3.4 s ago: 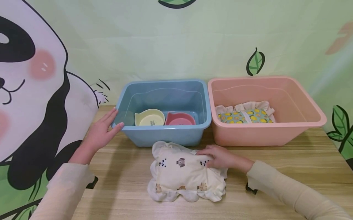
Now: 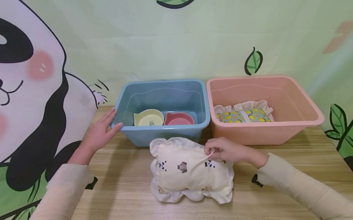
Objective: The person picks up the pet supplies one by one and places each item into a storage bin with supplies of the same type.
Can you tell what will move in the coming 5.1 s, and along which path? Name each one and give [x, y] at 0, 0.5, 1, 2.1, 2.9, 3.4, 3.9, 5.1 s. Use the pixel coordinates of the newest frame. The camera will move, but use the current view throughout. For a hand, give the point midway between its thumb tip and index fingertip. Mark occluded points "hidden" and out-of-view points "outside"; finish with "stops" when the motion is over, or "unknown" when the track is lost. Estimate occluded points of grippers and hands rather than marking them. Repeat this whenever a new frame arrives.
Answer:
cream ruffled pillow with animal prints: [191, 170] [194, 168] [194, 164] [194, 159] [195, 153] [197, 148] [201, 144] [208, 136]
right hand: [204, 154] [206, 151] [207, 148] [210, 142] [213, 137] [215, 133] [219, 129] [226, 122]

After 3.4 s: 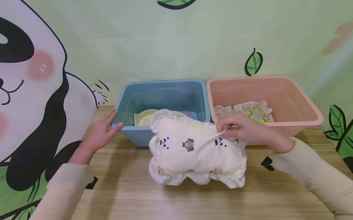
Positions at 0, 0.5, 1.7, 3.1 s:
cream ruffled pillow with animal prints: [197, 149] [201, 144] [208, 136] hidden
right hand: [216, 133] [219, 129] [227, 122] unknown

